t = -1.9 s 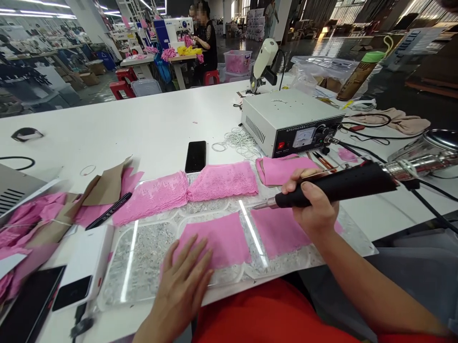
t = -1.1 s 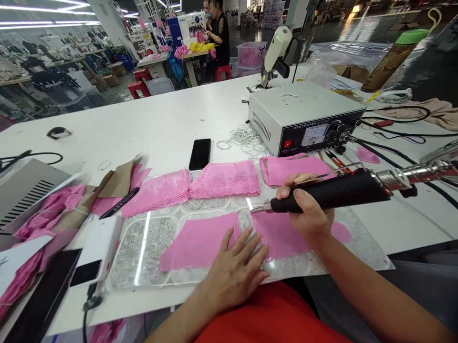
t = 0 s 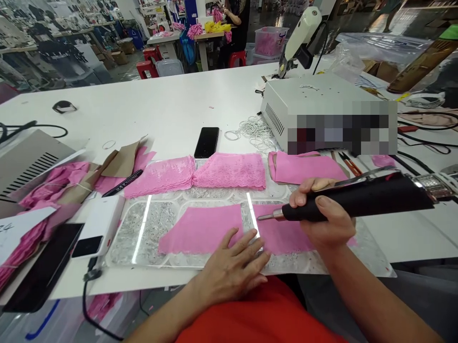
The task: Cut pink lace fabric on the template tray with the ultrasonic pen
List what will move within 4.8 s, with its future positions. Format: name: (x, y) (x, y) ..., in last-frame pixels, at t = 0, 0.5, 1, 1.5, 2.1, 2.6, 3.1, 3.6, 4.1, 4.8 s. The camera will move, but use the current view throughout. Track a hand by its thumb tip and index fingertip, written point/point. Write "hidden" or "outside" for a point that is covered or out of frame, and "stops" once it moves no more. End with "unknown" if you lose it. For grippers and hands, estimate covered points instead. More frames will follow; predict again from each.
black ultrasonic pen: (354, 198) (370, 202) (365, 206) (437, 196) outside outside (454, 205) (430, 200) (395, 198) (399, 196)
left hand: (265, 277)/(269, 255) (264, 280)/(269, 260) (264, 281)/(269, 260) (263, 244)/(268, 230) (259, 234)/(265, 218) stops
right hand: (317, 198)/(317, 191) (328, 203)/(324, 196) (323, 211)/(319, 204) (380, 187)/(382, 185) (412, 190)/(417, 186) (402, 189)/(405, 186) (397, 192)/(401, 189) (376, 189)/(380, 189) (345, 190)/(348, 186) (350, 187)/(354, 185)

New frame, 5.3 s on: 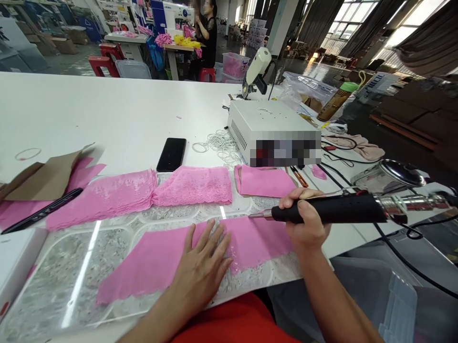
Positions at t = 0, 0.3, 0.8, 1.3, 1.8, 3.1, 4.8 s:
black ultrasonic pen: (331, 210) (378, 214) outside (448, 245) (450, 248) (404, 223) (362, 264)
pink lined lace panel: (258, 240) (258, 240) (258, 240) (258, 240) (258, 240) (258, 240) (194, 259)
left hand: (225, 253)/(231, 236) (227, 255)/(236, 239) (261, 277)/(271, 265) (262, 275)/(271, 264) (262, 276)/(270, 266) (261, 280)/(268, 265) (157, 238)/(159, 246)
right hand: (298, 202)/(302, 201) (337, 204)/(337, 201) (400, 232)/(400, 227) (395, 232)/(396, 224) (394, 233)/(396, 229) (358, 212)/(359, 210) (273, 279)/(272, 269)

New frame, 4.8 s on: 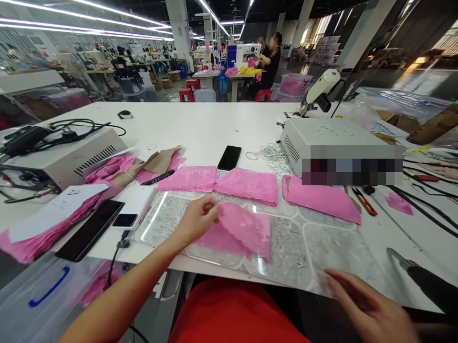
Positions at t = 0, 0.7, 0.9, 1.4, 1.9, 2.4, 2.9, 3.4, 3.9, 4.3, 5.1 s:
pink lined lace panel: (243, 229) (220, 232) (221, 233) (220, 230) (221, 233) (189, 155) (186, 177) stops
sheer pink lace piece: hidden hidden hidden hidden hidden hidden (235, 180) (240, 182) (239, 182) (204, 223) (211, 226)
left hand: (221, 205)/(221, 212) (188, 230)/(190, 232) (185, 237)/(188, 226) (185, 236)/(188, 234) (181, 234)/(189, 238) (159, 158)/(165, 162) (203, 191)/(206, 187) (227, 180)/(229, 174) (212, 180)/(213, 187) (175, 216)/(175, 223) (225, 191)/(223, 191)
right hand: (313, 276)/(314, 269) (248, 255)/(241, 245) (249, 254)/(241, 245) (247, 242)/(246, 247) (245, 243)/(248, 251) (214, 153)/(213, 157) (245, 187)/(241, 185) (256, 191)/(252, 194) (265, 193)/(255, 190) (239, 230)/(225, 230) (250, 193)/(246, 195)

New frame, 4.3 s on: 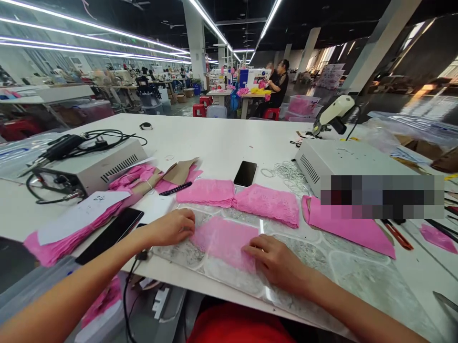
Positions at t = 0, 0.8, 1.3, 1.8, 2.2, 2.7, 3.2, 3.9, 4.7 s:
sheer pink lace piece: (266, 202) (267, 198) (271, 199) (273, 197) (264, 198) (262, 197) (341, 211) (336, 270) (336, 270)
left hand: (195, 229)/(195, 236) (244, 206)/(242, 206) (253, 206)/(251, 207) (264, 209)/(260, 207) (240, 193)/(243, 195) (261, 195)/(258, 196) (296, 214)/(297, 214) (319, 220)/(318, 222) (335, 221)/(328, 213)
right hand: (261, 250)/(246, 249) (271, 211)/(266, 212) (271, 209)/(268, 215) (271, 207)/(269, 215) (270, 208)/(267, 208) (267, 190)/(263, 192) (380, 216)/(369, 215) (384, 251)/(375, 243) (360, 238)/(361, 232)

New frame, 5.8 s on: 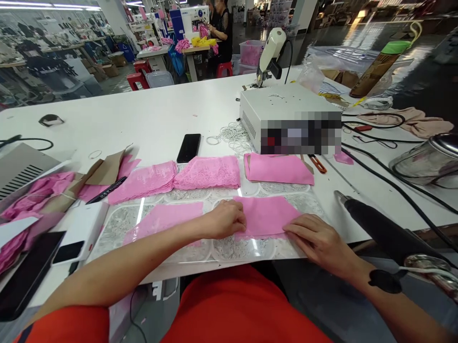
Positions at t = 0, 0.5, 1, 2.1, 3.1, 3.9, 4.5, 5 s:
plain pink fabric piece: (265, 215) (273, 213) (275, 209) (212, 222) (174, 225) (172, 229) (170, 226) (185, 208)
plain pink fabric piece: hidden hidden (275, 228) (280, 218) stops
left hand: (241, 227)/(240, 234) (275, 239)/(264, 222) (265, 219)/(265, 217) (185, 219)/(188, 221) (140, 232)/(137, 233) (130, 239)/(127, 241) (139, 238)/(150, 237) (258, 223)/(274, 215)
right hand: (291, 231)/(282, 231) (289, 227)/(282, 229) (292, 210)/(279, 208) (237, 209)/(234, 208) (206, 224)/(202, 223) (207, 214)/(203, 216) (220, 206)/(217, 206) (351, 246)/(345, 246)

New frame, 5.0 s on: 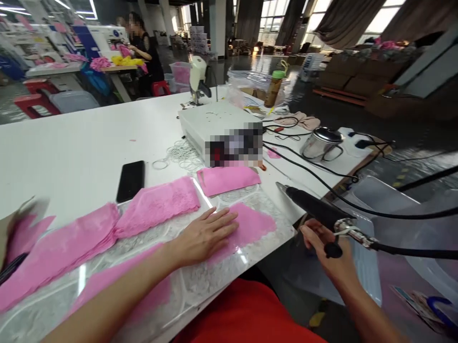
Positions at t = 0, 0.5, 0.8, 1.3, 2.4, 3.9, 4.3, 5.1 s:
black ultrasonic pen: (315, 207) (323, 207) (342, 199) (399, 212) (381, 216) hidden (273, 244) (263, 246)
left hand: (228, 242)/(240, 227) (241, 242)/(256, 222) (248, 244)/(265, 224) (248, 245)/(264, 229) (249, 246)/(263, 232) (202, 271)/(216, 253) (202, 279)/(217, 259) (205, 287)/(217, 261)
right hand: (299, 229)/(297, 230) (307, 209)/(327, 193) (328, 193)/(335, 182) (400, 209)/(373, 196) (366, 214)/(348, 205) unknown

